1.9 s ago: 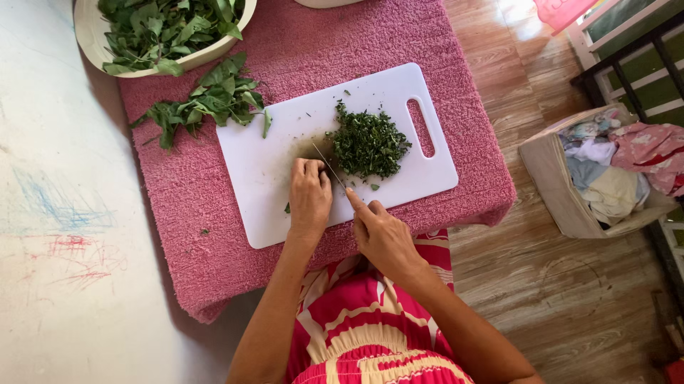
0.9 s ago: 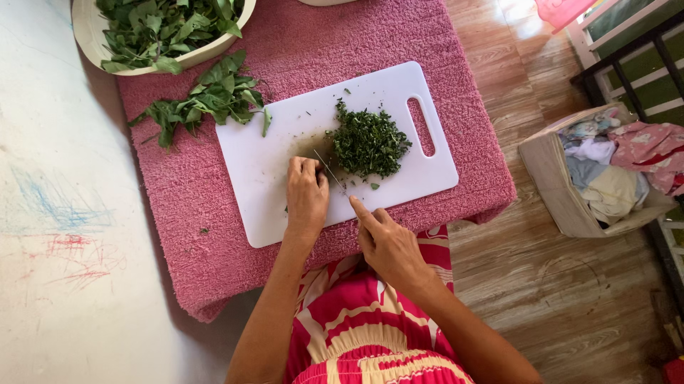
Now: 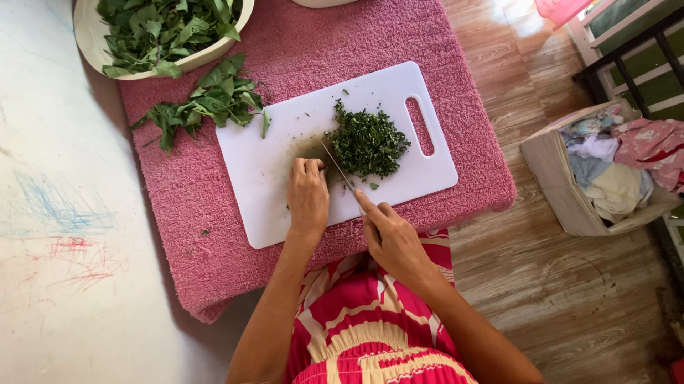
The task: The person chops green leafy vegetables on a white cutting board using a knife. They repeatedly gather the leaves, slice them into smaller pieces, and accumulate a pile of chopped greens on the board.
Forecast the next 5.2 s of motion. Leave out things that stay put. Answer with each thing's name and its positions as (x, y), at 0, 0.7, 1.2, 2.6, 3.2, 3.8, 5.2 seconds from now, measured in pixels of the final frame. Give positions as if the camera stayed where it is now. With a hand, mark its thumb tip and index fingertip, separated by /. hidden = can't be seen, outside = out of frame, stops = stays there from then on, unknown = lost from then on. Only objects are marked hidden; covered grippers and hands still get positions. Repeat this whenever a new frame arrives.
right hand: (368, 223)/(359, 189) (355, 227)/(348, 196) (361, 232)/(354, 202) (363, 221)/(356, 187) (364, 229)/(355, 198) (356, 220)/(350, 188) (362, 235)/(355, 204)

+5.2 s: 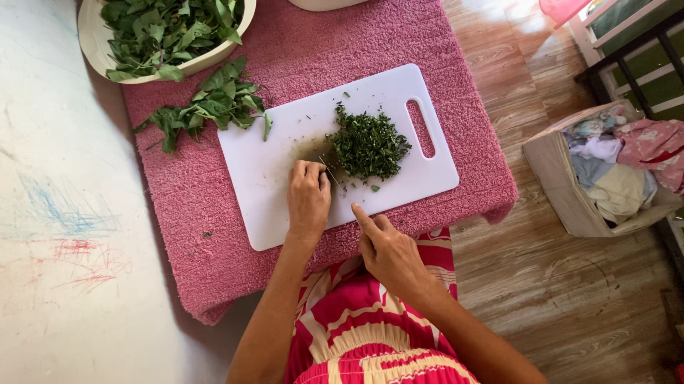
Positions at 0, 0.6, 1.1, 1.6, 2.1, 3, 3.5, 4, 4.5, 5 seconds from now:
small kitchen knife: (344, 193) (344, 185) (337, 184) (349, 182) (344, 188) (340, 184) (344, 193) (340, 178) (343, 194) (341, 184)
right hand: (363, 236)/(356, 205) (362, 225)/(355, 196) (355, 224)/(349, 194) (369, 224)/(361, 191) (362, 229)/(356, 200) (358, 226)/(351, 196) (363, 233)/(357, 201) (359, 217)/(352, 187) (361, 234)/(354, 204) (361, 226)/(355, 197)

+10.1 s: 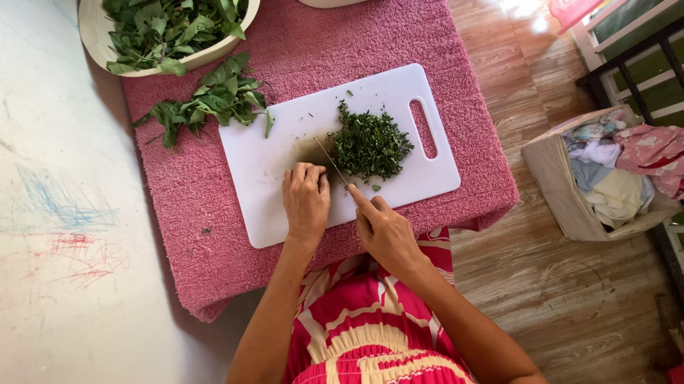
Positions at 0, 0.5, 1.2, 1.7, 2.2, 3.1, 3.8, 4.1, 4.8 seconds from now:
small kitchen knife: (341, 175) (345, 195) (347, 184) (346, 193) (341, 177) (341, 180) (337, 185) (339, 191) (342, 185)
right hand: (359, 214)/(353, 185) (364, 236)/(356, 205) (364, 225)/(359, 193) (363, 236)/(358, 204) (356, 215)/(351, 185) (358, 218)/(352, 189) (355, 222)/(348, 193) (358, 233)/(351, 204) (358, 222)/(353, 193)

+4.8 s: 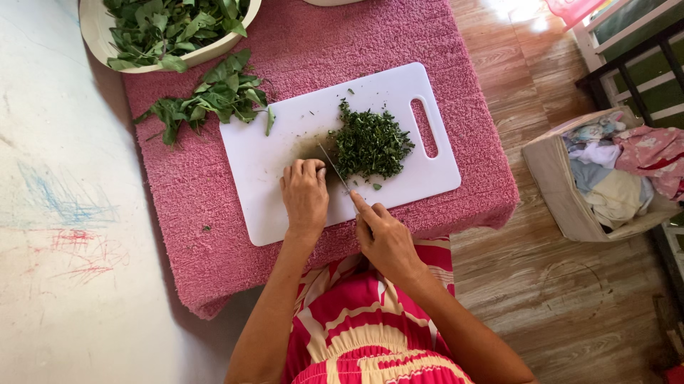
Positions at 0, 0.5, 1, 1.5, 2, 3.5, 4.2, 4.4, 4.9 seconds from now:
leafy sprigs with purple stems: hidden hidden hidden hidden hidden hidden (221, 96) (213, 96) (242, 170)
left hand: (325, 171)/(321, 167) (325, 173)/(323, 168) (323, 176)/(320, 170) (322, 174)/(319, 172) (324, 177)/(321, 169) (311, 169)/(308, 164) (248, 97)/(240, 86) (233, 95)/(233, 84) (226, 192)/(240, 185)

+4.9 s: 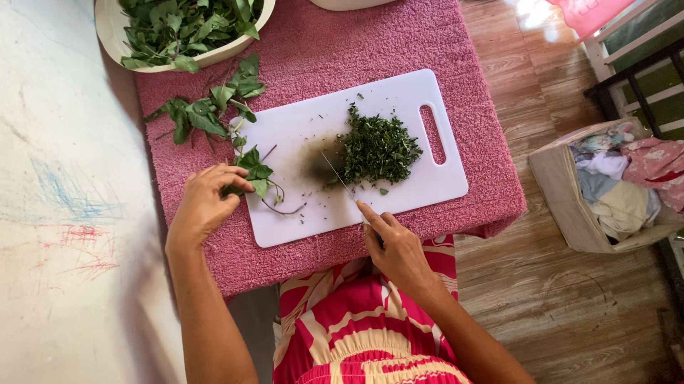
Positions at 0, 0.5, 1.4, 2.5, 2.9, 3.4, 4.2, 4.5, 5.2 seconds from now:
small kitchen knife: (347, 190) (356, 187) (357, 186) (357, 185) (357, 188) (364, 178) (357, 187) (357, 189) (348, 180)
left hand: (234, 196)/(248, 189) (250, 155)/(237, 152) (262, 151)/(255, 146) (277, 158)/(265, 153) (268, 144)/(263, 145) (327, 168)/(327, 161) (335, 171)/(334, 167) stops
right hand: (368, 231)/(361, 199) (371, 226)/(366, 194) (374, 226)/(368, 193) (374, 227)/(369, 195) (373, 229)/(368, 197) (378, 214)/(375, 183) (374, 226)/(368, 196) (375, 230)/(368, 199) (363, 218)/(358, 190)

